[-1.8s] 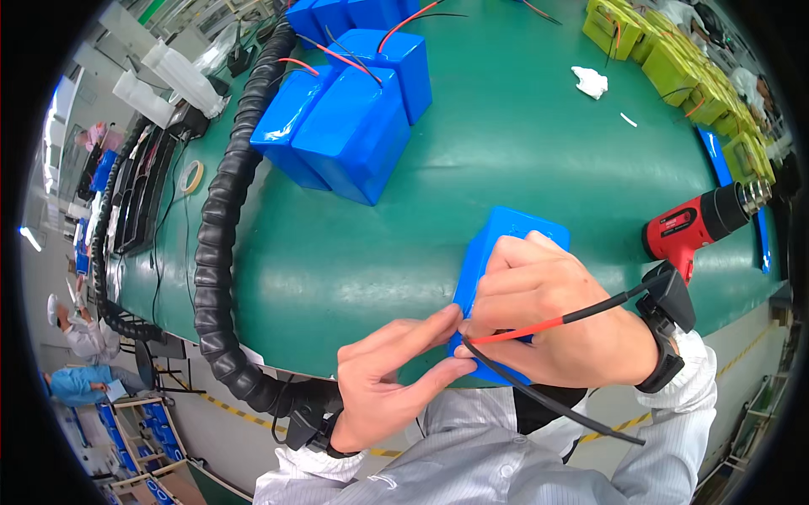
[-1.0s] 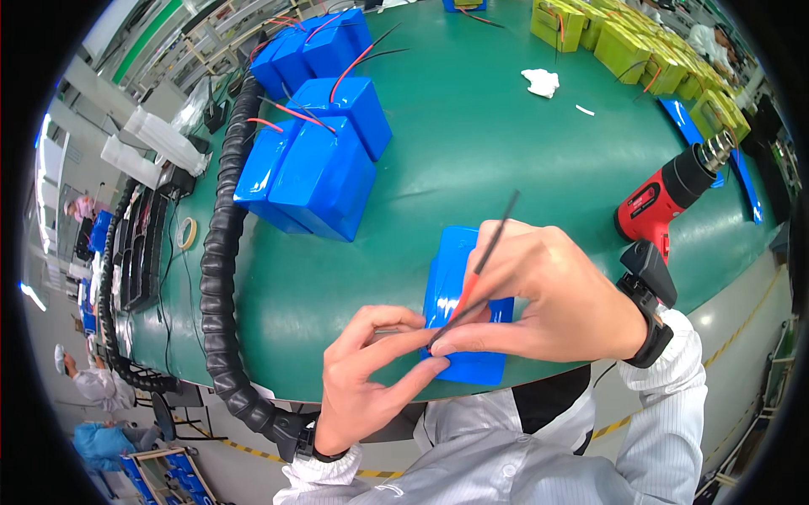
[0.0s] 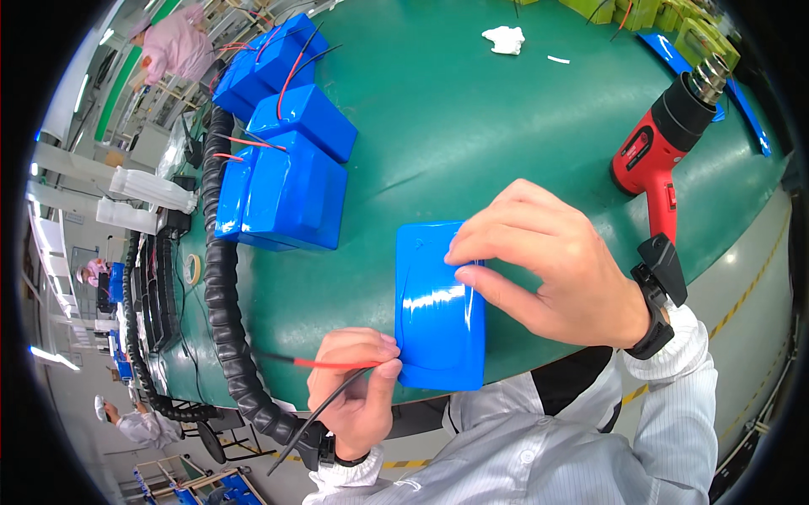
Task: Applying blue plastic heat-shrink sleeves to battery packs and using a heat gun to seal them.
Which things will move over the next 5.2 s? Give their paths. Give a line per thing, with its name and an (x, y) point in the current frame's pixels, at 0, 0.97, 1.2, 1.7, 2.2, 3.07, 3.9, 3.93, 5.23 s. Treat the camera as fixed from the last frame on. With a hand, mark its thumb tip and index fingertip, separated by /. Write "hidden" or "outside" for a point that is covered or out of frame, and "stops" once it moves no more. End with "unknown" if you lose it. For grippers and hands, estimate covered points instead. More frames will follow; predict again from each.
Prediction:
left hand: (395, 356)/(383, 351) (259, 399)/(318, 397) (245, 354)/(298, 385) (247, 335)/(305, 368) (440, 370)/(364, 295) (408, 347)/(393, 335) (401, 355)/(398, 340) (402, 355)/(398, 341) (476, 393)/(380, 319)
right hand: (472, 278)/(468, 261) (432, 358)/(425, 319) (410, 377)/(408, 341) (410, 369)/(416, 357) (428, 367)/(401, 313) (441, 316)/(421, 249) (455, 388)/(424, 313) (452, 389)/(420, 318) (458, 231)/(442, 184)

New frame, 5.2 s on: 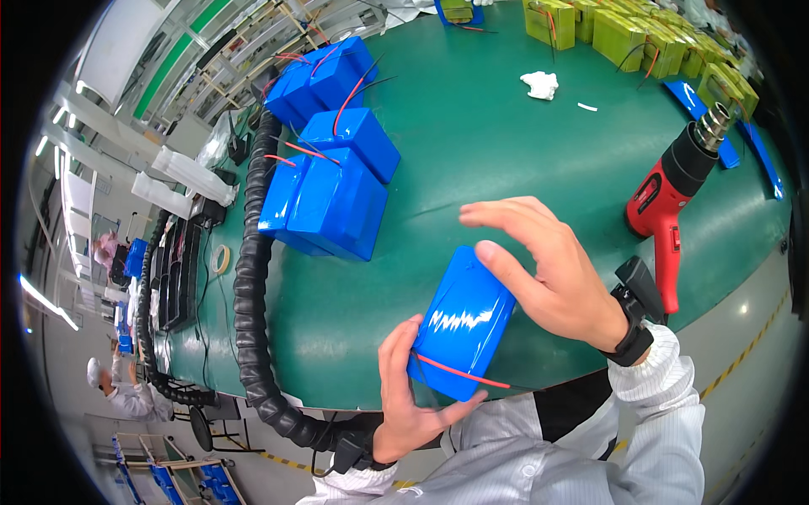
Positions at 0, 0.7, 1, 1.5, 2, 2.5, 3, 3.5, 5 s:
blue shrink-wrapped battery pack: (464, 323) (443, 320) (439, 323) (445, 325) (456, 311) (457, 314) (446, 298) (495, 298) (457, 307)
left hand: (483, 403)/(409, 323) (440, 378)/(430, 296) (451, 394)/(413, 299) (341, 276)/(361, 295) (324, 279)/(344, 287) (462, 378)/(398, 300) (453, 345)/(370, 288) (482, 332)/(434, 268) (375, 184)/(421, 195)
right hand: (487, 252)/(478, 212) (459, 320)/(446, 291) (461, 324)/(425, 303) (452, 340)/(437, 304) (399, 344)/(407, 320) (504, 269)/(497, 226) (505, 298)/(500, 247) (538, 289)/(540, 243) unknown

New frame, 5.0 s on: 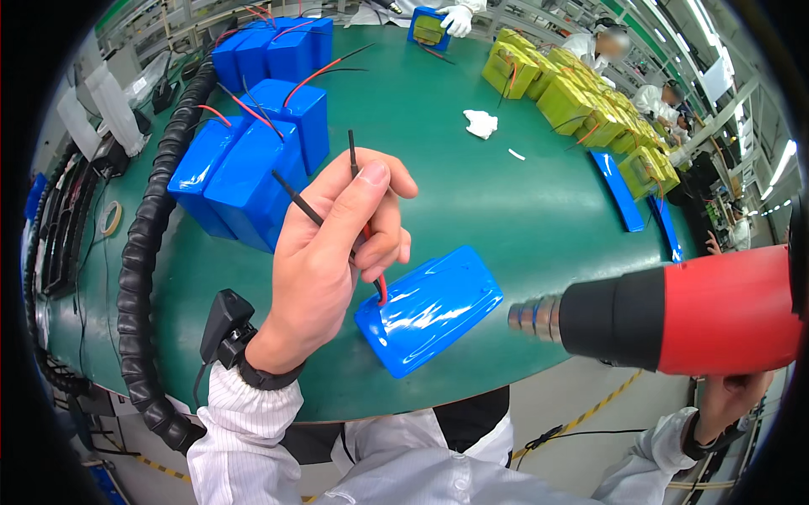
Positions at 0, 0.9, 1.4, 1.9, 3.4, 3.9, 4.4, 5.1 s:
red and black heat gun: (708, 316) (715, 292) (713, 328) (687, 368) (603, 249) (570, 237) stops
left hand: (365, 163)/(406, 190) (377, 167)/(419, 189) (382, 164)/(423, 187) (385, 167)/(423, 186) (404, 368)/(392, 270) (388, 335)/(386, 279) (405, 359)/(387, 276) (376, 318)/(377, 280)
right hand: (747, 363)/(762, 339) (734, 356)/(772, 320) (747, 385)/(777, 352) (729, 430)/(738, 394) (617, 262)/(586, 280) (579, 251)/(554, 273) stops

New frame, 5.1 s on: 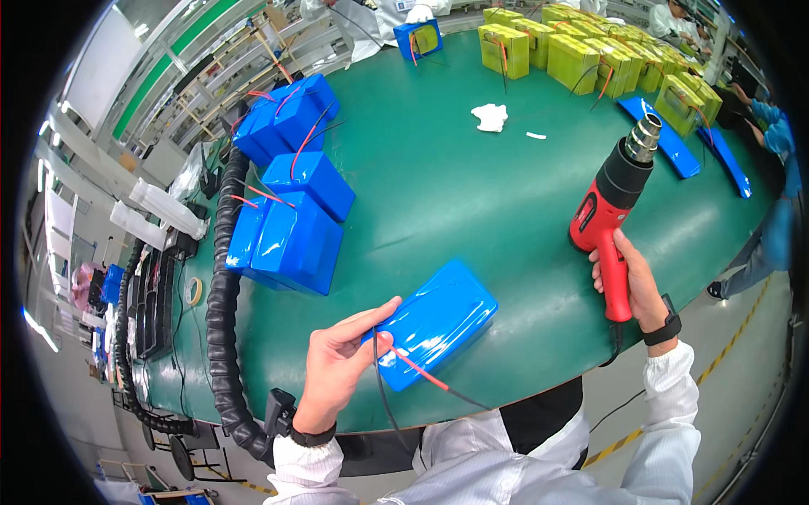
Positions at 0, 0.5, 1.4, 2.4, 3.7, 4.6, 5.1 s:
blue shrink-wrapped battery pack: (432, 324) (439, 322) (443, 315) (442, 212) (419, 196) (426, 198) (395, 152)
left hand: (393, 340)/(393, 307) (379, 344)/(390, 321) (348, 321)/(359, 321) (419, 271)/(360, 238) (368, 195)/(352, 167) (425, 224)/(366, 175) (416, 158)/(350, 149)
right hand: (620, 228)/(597, 258) (652, 270)/(654, 261) (430, 381)/(418, 349) (503, 223)/(497, 201) (465, 221)/(467, 183) (470, 228)/(478, 200) (466, 234)/(484, 205)

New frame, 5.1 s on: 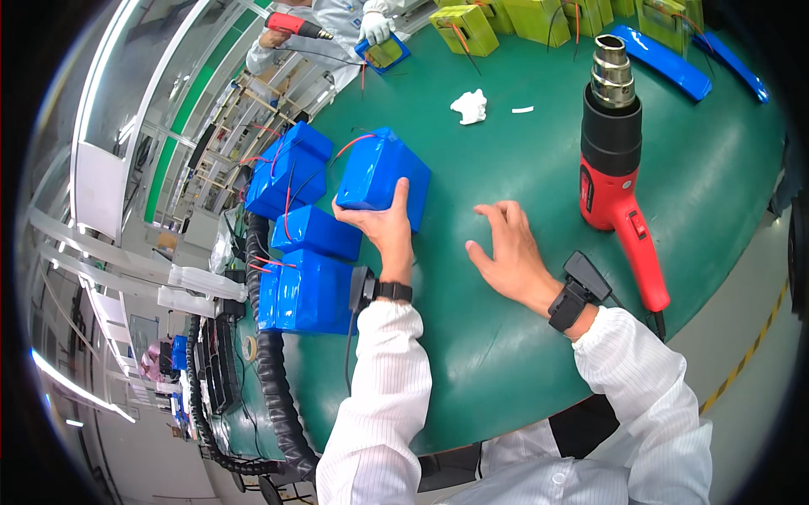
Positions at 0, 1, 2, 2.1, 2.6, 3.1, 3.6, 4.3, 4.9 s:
blue shrink-wrapped battery pack: (383, 179) (355, 177) stops
red and black heat gun: (611, 189) (611, 189) (677, 92) (681, 91) (697, 89) stops
yellow battery pack with wires: (541, 19) (541, 19) (541, 19) (541, 19) (541, 19) (541, 19) (534, 13) (536, 18) (582, 88)
left hand: (405, 178)/(340, 190) (458, 232)/(437, 209) (519, 213)/(507, 181) (521, 214)/(509, 182) (531, 207)/(524, 174) (535, 202)/(530, 168) (536, 205)/(531, 170) (536, 196)/(532, 164) (533, 189)/(525, 160)
right hand: (474, 244)/(485, 207) (569, 293)/(601, 249) (704, 165)/(716, 140) (707, 164)/(719, 139) (638, 142)/(646, 124) (562, 82)/(557, 71) (547, 47)/(568, 28) (544, 55)/(567, 29) (586, 146)/(618, 123)

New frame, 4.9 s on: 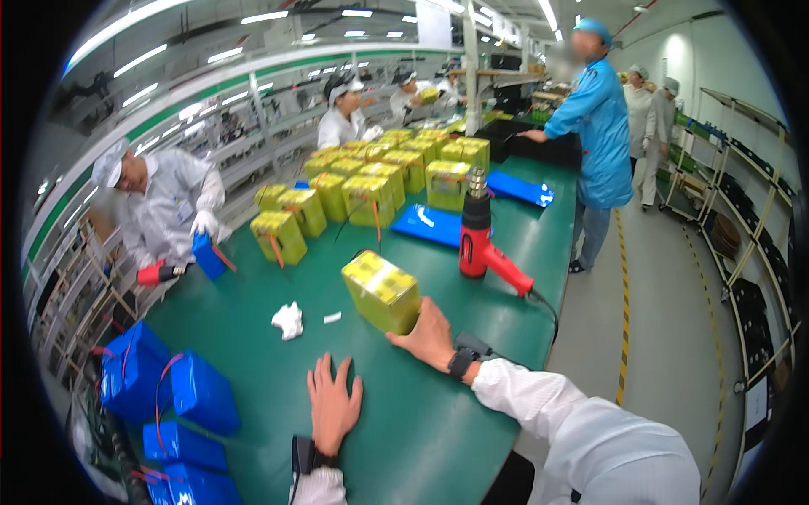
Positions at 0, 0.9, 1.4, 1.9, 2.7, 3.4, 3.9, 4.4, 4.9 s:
yellow battery pack with wires: (380, 293) (398, 354) (393, 354) (396, 359) (381, 379) (378, 410) (369, 413) (366, 420) (376, 423)
left hand: (358, 382)/(345, 360) (418, 393)/(375, 373) (393, 400)/(346, 382) (419, 398)/(370, 376) (384, 419)/(342, 379) (383, 453)/(359, 423) (382, 455)/(357, 428) (379, 461)/(353, 436) (389, 465)/(374, 445)
right hand: (391, 334)/(415, 305) (426, 399)/(429, 387) (422, 398)/(424, 391) (421, 396)/(418, 386) (444, 378)/(438, 355) (430, 416)/(411, 372) (443, 362)/(433, 338) (415, 270)/(410, 250) (426, 253)/(429, 240)

